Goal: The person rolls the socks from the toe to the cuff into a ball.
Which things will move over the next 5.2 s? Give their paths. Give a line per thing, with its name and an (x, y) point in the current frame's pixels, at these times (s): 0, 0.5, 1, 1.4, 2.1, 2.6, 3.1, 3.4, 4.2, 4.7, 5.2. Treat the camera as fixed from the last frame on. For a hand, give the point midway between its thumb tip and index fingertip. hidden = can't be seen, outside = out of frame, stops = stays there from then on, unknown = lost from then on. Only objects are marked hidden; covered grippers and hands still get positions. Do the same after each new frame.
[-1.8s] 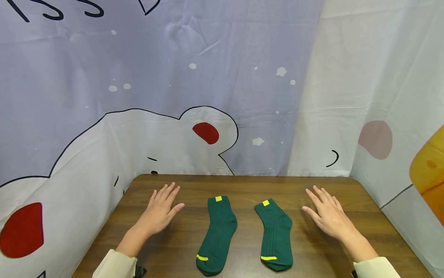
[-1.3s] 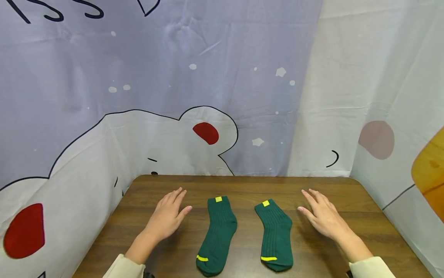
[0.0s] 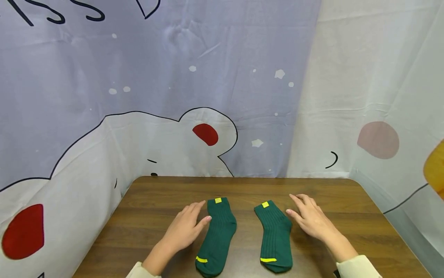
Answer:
left hand: (207, 208) (218, 213) (227, 218) (234, 223) (244, 230) (250, 235) (259, 240) (262, 243) (266, 249) (265, 248) (262, 246)
right hand: (285, 201) (280, 202) (277, 204) (275, 205) (271, 207) (270, 209) (271, 210) (270, 211) (271, 211) (274, 211) (273, 204)

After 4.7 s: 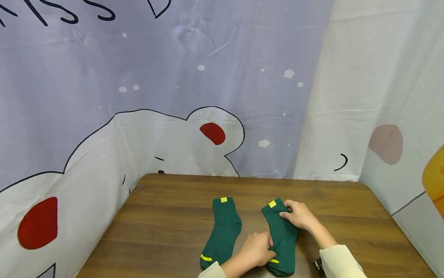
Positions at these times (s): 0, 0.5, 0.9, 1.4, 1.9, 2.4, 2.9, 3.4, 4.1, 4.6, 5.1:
green sock with yellow tag: (282, 235) (280, 231) (277, 227) (270, 228) (261, 228) (256, 228) (250, 228) (243, 227) (233, 225) (229, 226) (226, 227)
left hand: (270, 249) (267, 247) (262, 246) (254, 246) (244, 245) (237, 244) (231, 244) (225, 241) (215, 239) (211, 240) (209, 242)
right hand: (280, 212) (279, 206) (277, 201) (272, 199) (264, 199) (258, 199) (253, 201) (248, 200) (240, 199) (236, 200) (233, 200)

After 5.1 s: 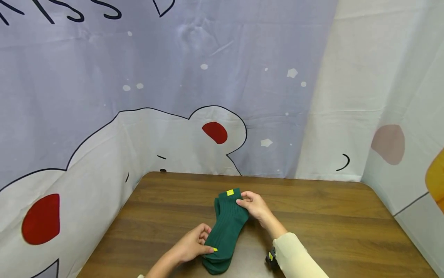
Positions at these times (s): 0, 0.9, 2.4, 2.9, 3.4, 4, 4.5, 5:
green sock with yellow tag: (228, 225) (226, 227) (225, 231) stops
green sock with yellow tag: (217, 212) (217, 212) (217, 212) (217, 212) (217, 212) (213, 234) (217, 233) (219, 236)
left hand: (211, 240) (210, 244) (217, 251) (217, 252) (214, 258) (211, 264) stops
right hand: (235, 199) (231, 200) (232, 207) (233, 215) (230, 233) (222, 263) (219, 272) (217, 269)

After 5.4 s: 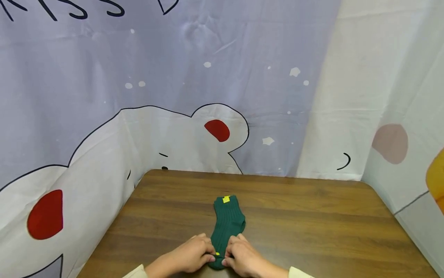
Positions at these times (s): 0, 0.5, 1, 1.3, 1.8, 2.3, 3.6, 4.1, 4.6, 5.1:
left hand: (213, 258) (212, 254) (212, 256) (211, 259) (211, 261) (212, 259) (214, 247) (212, 254) (213, 251) (213, 248)
right hand: (222, 261) (224, 260) (223, 259) (223, 261) (222, 266) (221, 265) (222, 250) (224, 251) (226, 257) (226, 252)

